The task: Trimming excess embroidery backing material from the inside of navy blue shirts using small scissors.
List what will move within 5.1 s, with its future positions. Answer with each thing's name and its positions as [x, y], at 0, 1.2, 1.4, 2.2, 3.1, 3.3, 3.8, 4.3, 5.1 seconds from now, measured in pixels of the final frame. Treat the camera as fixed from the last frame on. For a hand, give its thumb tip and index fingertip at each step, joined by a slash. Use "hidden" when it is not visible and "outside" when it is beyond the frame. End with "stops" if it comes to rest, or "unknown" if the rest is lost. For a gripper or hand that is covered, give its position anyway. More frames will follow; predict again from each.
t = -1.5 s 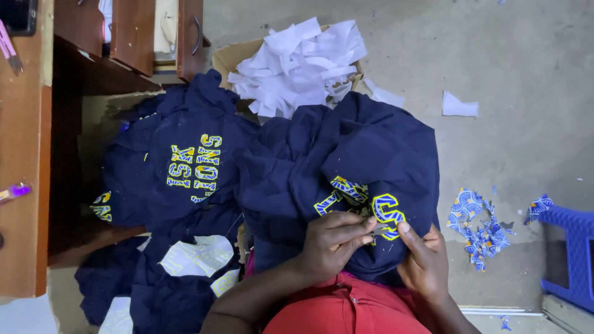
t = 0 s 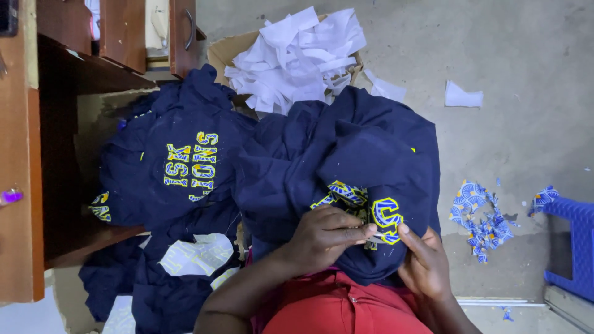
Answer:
left hand: [362, 240]/[374, 231] [355, 243]/[374, 229] [357, 244]/[376, 232] [354, 248]/[378, 235] [354, 247]/[378, 236] [362, 246]/[380, 233] [366, 243]/[380, 230] [376, 245]/[387, 223] [370, 265]/[387, 243]
right hand: [403, 228]/[390, 220] [403, 229]/[389, 222] [401, 231]/[388, 227] [404, 233]/[390, 234] [407, 233]/[390, 228] [406, 235]/[389, 228] [405, 239]/[387, 223] [388, 254]/[387, 235] [403, 262]/[404, 229]

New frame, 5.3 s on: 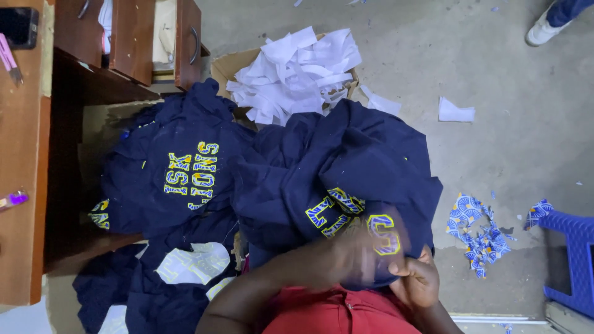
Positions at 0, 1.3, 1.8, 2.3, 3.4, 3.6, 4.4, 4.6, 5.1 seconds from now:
navy shirt with ISK LIONS lettering: [371, 199] [372, 198] [373, 198] [371, 197] [368, 194] [367, 191] [376, 188] [379, 187] [373, 189]
small metal thread snips: hidden [369, 231] [375, 235] [371, 233] [380, 239] [377, 239] [368, 240] [359, 235] [361, 240]
left hand: [366, 257]/[387, 242] [363, 244]/[368, 216] [367, 246]/[375, 222] [363, 240]/[375, 219] [372, 254]/[376, 230] [371, 253]/[377, 228] [363, 249]/[366, 228] [357, 248]/[357, 224] [360, 255]/[360, 229]
right hand: [395, 270]/[393, 242] [406, 255]/[394, 248] [398, 255]/[389, 252] [399, 251]/[391, 254] [402, 247]/[411, 230] [410, 244]/[412, 227] [387, 237]/[384, 220] [391, 245]/[405, 219] [398, 264]/[388, 255]

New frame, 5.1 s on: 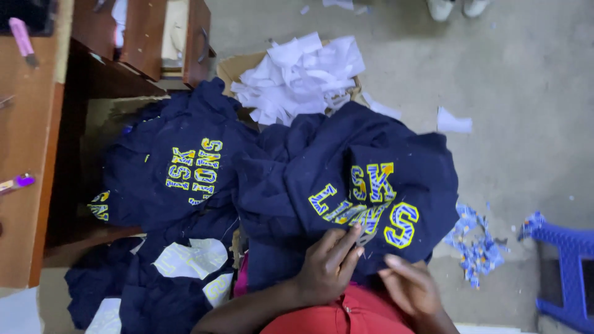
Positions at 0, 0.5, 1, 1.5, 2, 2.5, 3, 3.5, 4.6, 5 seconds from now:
navy shirt with ISK LIONS lettering: [373, 187] [379, 199] [364, 197] [368, 197] [365, 198] [365, 201] stops
small metal thread snips: [360, 236] [356, 255] [340, 248] [339, 251] [337, 251] [337, 252] [338, 252] [339, 253] [332, 242] [355, 273]
left hand: [359, 251]/[360, 225] [352, 267]/[349, 244] [337, 260]/[331, 240] [335, 260]/[328, 249] [336, 262]/[324, 244] [336, 264]/[326, 242] [334, 262]/[326, 245] [332, 265]/[331, 247] [330, 258]/[328, 234] [344, 280]/[354, 271]
right hand: [394, 264]/[385, 255] [375, 258]/[380, 239] [359, 269]/[360, 250] [365, 262]/[361, 245] [363, 260]/[366, 237] [358, 263]/[362, 240] [353, 267]/[356, 240] [358, 269]/[349, 251] [360, 276]/[355, 255] [455, 291]/[445, 323]

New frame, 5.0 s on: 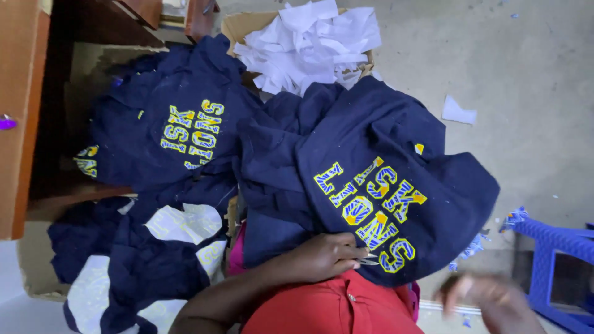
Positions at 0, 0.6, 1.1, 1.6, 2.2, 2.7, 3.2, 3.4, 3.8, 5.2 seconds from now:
navy shirt with ISK LIONS lettering: [385, 190] [384, 194] [426, 189] [390, 191] [394, 195] [390, 193] [391, 195] [390, 195] [391, 196] [398, 204]
small metal thread snips: [366, 259] [363, 226] [347, 220] [318, 203] [361, 235] [368, 247] [366, 247] [364, 241] [365, 244] [376, 249]
left hand: [354, 265]/[365, 257] [350, 240]/[362, 222] [341, 238]/[349, 210] [314, 221]/[310, 195] [352, 250]/[370, 235] [351, 248]/[368, 237] [344, 252]/[363, 239] [345, 248]/[364, 234] [346, 248]/[363, 239] [359, 252]/[371, 236]
right hand: [468, 283]/[454, 313] [431, 191]/[409, 192] [455, 216]/[459, 196] [401, 237]/[396, 207] [409, 244]/[403, 209] [410, 246]/[406, 212] [411, 243]/[408, 214] [409, 245]/[406, 213] [408, 246]/[405, 214] [396, 250]/[397, 219]

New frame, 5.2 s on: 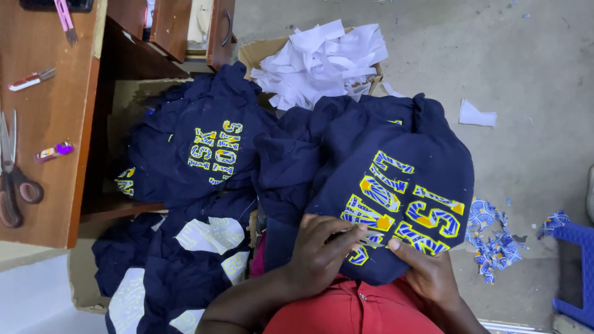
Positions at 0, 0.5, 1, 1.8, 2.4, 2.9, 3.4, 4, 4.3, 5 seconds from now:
navy shirt with ISK LIONS lettering: [394, 199] [387, 203] [387, 205] [394, 214] [393, 218] [390, 216] [390, 217] [383, 214] [384, 214] [381, 209]
right hand: [395, 244]/[396, 215] [388, 263]/[379, 247] [410, 238]/[402, 213] [407, 259]/[413, 218] [405, 267]/[415, 222] [398, 267]/[399, 242] [399, 267]/[398, 248] [388, 257]/[387, 246] [402, 275]/[399, 234] [415, 242]/[397, 208]

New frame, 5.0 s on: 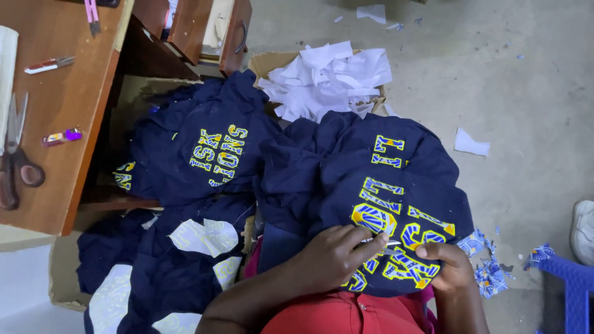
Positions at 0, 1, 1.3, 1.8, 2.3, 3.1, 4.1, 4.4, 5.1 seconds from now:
navy shirt with ISK LIONS lettering: [390, 223] [381, 223] [381, 223] [381, 223] [379, 225] stops
small metal thread snips: [389, 247] [359, 226] [363, 229] [369, 230] [367, 227] [368, 227] [361, 222] [356, 233] [359, 232]
left hand: [369, 255]/[387, 237] [353, 237]/[358, 217] [355, 240]/[360, 222] [354, 243]/[367, 224] [356, 235]/[364, 222] [356, 237]/[364, 222] [351, 232]/[354, 216] [343, 241]/[349, 226] [348, 240]/[352, 225]
right hand: [422, 257]/[405, 223] [402, 257]/[378, 239] [400, 256]/[383, 241] [400, 259]/[383, 250] [398, 264]/[377, 240] [401, 263]/[379, 236] [405, 260]/[380, 235] [412, 252]/[391, 227] [412, 255]/[387, 237]

